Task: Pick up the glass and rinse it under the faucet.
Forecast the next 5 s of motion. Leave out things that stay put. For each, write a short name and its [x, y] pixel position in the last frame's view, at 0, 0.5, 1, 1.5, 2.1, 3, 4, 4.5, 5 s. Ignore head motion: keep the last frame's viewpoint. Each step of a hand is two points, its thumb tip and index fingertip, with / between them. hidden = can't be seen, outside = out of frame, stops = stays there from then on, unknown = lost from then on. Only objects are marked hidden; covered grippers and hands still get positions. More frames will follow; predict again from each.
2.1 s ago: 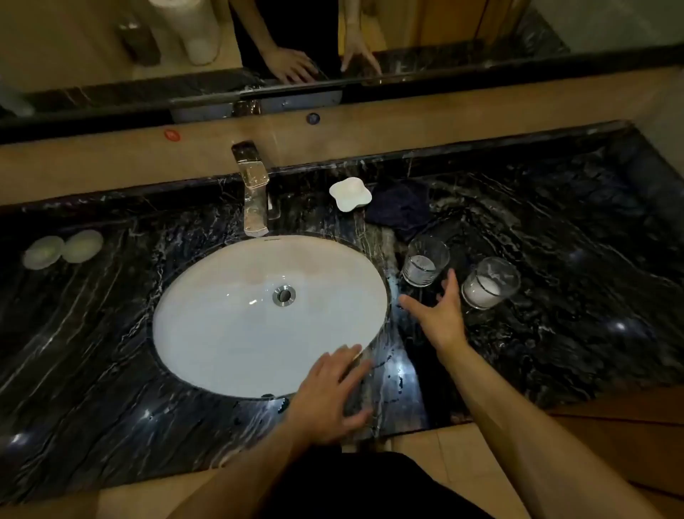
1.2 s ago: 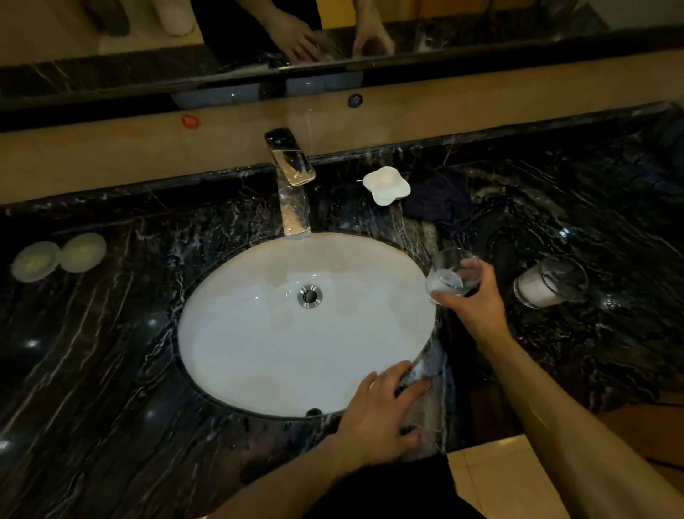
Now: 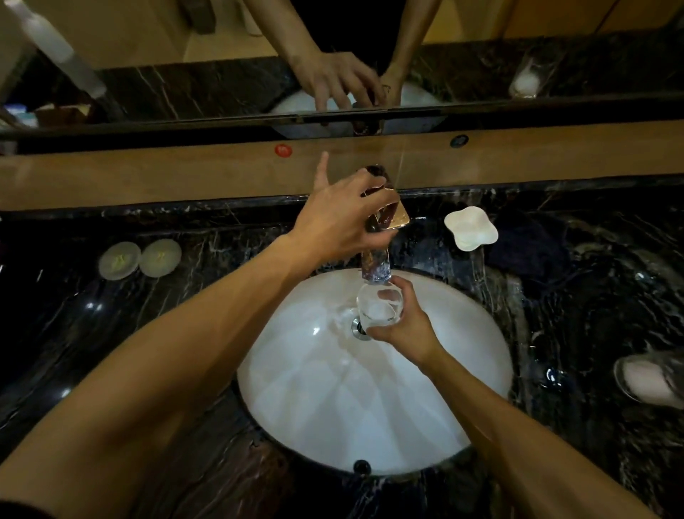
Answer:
clear drinking glass: [379, 305] [377, 302] [378, 305] [372, 304] [369, 329] [365, 329] [368, 303] [371, 317] [369, 293]
chrome faucet lever handle: [386, 203] [384, 197] [382, 190] stops
left hand: [391, 230]/[389, 193] [383, 210]/[381, 167] [222, 355]/[202, 336] stops
right hand: [364, 330]/[384, 280] [362, 329]/[382, 278] [359, 329]/[385, 278] [356, 322]/[381, 279] [356, 325]/[372, 301] [350, 322]/[377, 291] [354, 317]/[373, 275] [364, 341]/[368, 294] [362, 308]/[377, 272]

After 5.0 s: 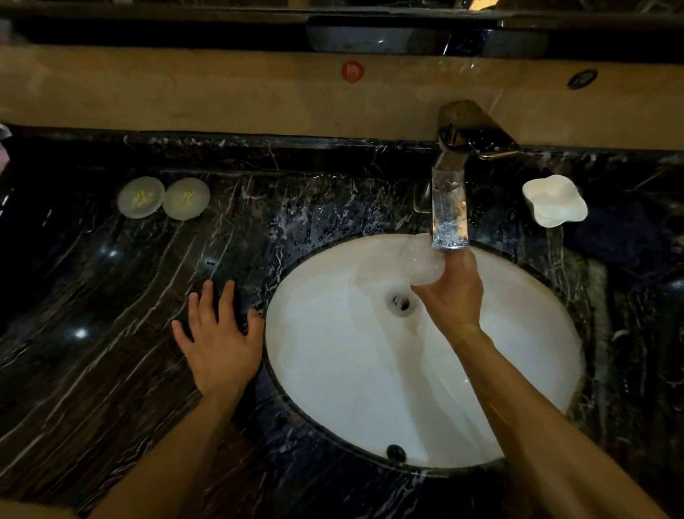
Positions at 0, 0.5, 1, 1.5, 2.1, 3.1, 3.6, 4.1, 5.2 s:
clear drinking glass: [425, 263] [416, 290] [434, 267] [426, 281] [447, 264] [447, 280] [429, 259] [433, 288] [453, 273]
right hand: [414, 280]/[436, 241] [412, 313]/[406, 262] [421, 282]/[445, 237] [418, 310]/[414, 260] [429, 283]/[457, 230] [431, 295]/[445, 245] [402, 279]/[434, 234] [430, 278]/[433, 273] [465, 253]/[419, 269]

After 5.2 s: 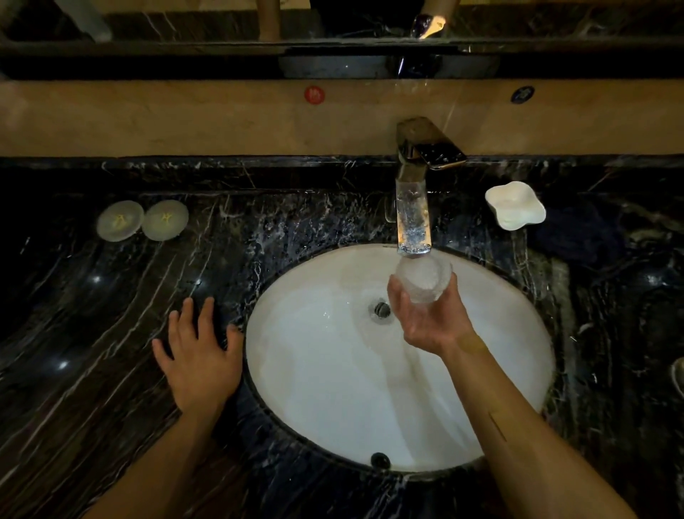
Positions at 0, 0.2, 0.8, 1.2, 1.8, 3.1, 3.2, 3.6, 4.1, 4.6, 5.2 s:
clear drinking glass: [423, 278] [416, 296] [408, 282] [402, 281] [401, 274] [395, 284] [410, 267] [412, 277] [430, 282] [468, 364] [547, 384]
left hand: [230, 329]/[205, 305] [231, 329]/[206, 303] [230, 329]/[205, 303] [230, 329]/[206, 304] [230, 329]/[205, 304] [230, 328]/[206, 303] [230, 328]/[205, 304] [231, 328]/[205, 305] [230, 330]/[206, 305] [363, 266]/[350, 209] [440, 249]/[449, 173]
right hand: [433, 258]/[391, 276] [416, 262]/[386, 286] [386, 305]/[408, 254] [381, 293]/[408, 251] [383, 296]/[408, 249] [382, 303]/[398, 253] [385, 290]/[417, 240] [392, 279]/[403, 258] [445, 265]/[403, 289] [450, 401]/[474, 340] [525, 424]/[561, 353]

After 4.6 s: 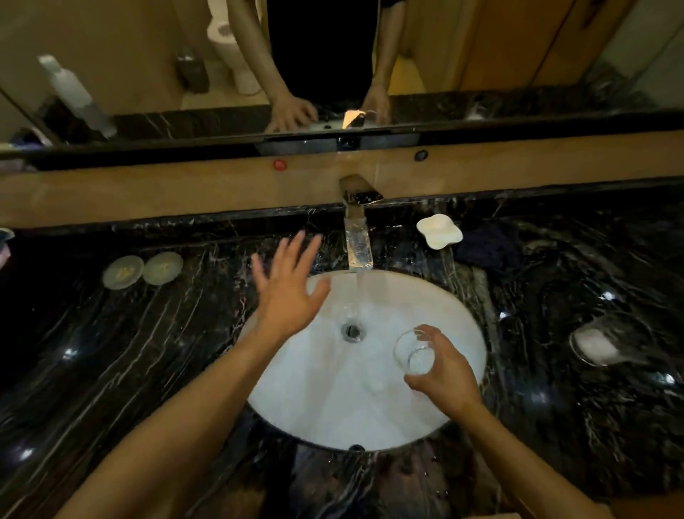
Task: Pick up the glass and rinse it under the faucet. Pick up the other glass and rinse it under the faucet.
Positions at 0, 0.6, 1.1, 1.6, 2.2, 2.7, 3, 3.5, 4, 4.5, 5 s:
clear drinking glass: [415, 352] [462, 349] [466, 330] [460, 333] [531, 302] [529, 303] stops
clear drinking glass: [607, 341] [607, 341] [607, 341] [607, 341] [607, 341] [607, 341] [607, 341] [590, 336] [559, 369] [394, 324] [367, 283]
chrome faucet lever handle: [360, 190] [363, 198] [364, 200] stops
left hand: [322, 278]/[310, 239] [376, 261]/[373, 208] [492, 484]/[494, 433] [510, 478]/[519, 428] [521, 466]/[530, 414] [522, 471]/[530, 419] [523, 474]/[531, 422] [523, 473]/[535, 420] [520, 452]/[521, 410] [363, 243]/[367, 202] [365, 224]/[370, 189]
right hand: [403, 381]/[416, 331] [451, 380]/[464, 321] [480, 329]/[446, 308] [479, 328]/[443, 323] [520, 317]/[545, 282] [516, 320]/[546, 284] [539, 368]/[568, 321] [595, 364]/[630, 310] [556, 393]/[574, 343] [384, 354]/[392, 305] [349, 299]/[366, 257]

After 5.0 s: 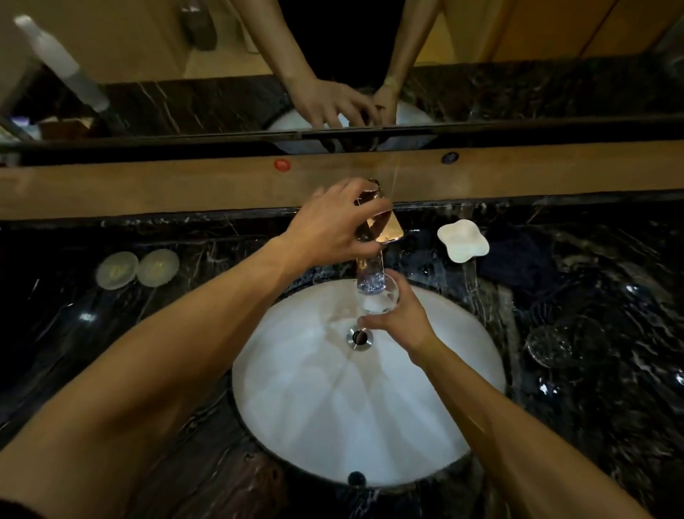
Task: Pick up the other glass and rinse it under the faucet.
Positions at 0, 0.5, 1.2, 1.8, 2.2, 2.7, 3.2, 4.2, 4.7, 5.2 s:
clear drinking glass: [377, 295] [376, 298] [375, 307] [365, 321] [375, 305] [375, 347] [369, 339] [356, 297] [379, 323] [370, 298]
left hand: [379, 243]/[388, 199] [385, 230]/[387, 192] [239, 344]/[218, 322] [229, 369]/[209, 341] stops
right hand: [356, 322]/[379, 273] [355, 325]/[377, 276] [353, 325]/[376, 283] [352, 319]/[368, 296] [359, 325]/[379, 284] [365, 324]/[361, 346] [355, 327]/[364, 316] [342, 316]/[360, 287] [365, 335]/[374, 296] [358, 314]/[371, 284]

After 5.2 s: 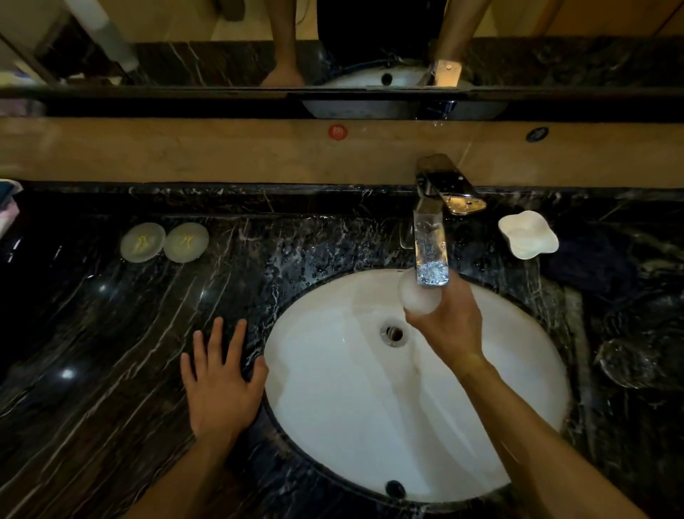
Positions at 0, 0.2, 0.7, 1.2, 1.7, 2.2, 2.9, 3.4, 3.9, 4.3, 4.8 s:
clear drinking glass: [420, 292] [434, 295] [404, 291] [421, 310] [407, 306] [424, 294] [415, 329] [407, 301] [442, 303] [409, 321] [413, 322]
right hand: [407, 308]/[425, 276] [421, 319]/[436, 271] [384, 312]/[408, 277] [406, 319]/[419, 284] [417, 289]/[398, 295] [441, 279]/[404, 291] [428, 303]/[392, 318] [418, 281]/[399, 289] [456, 288]/[416, 289] [407, 303]/[396, 307] [395, 339]/[416, 296]

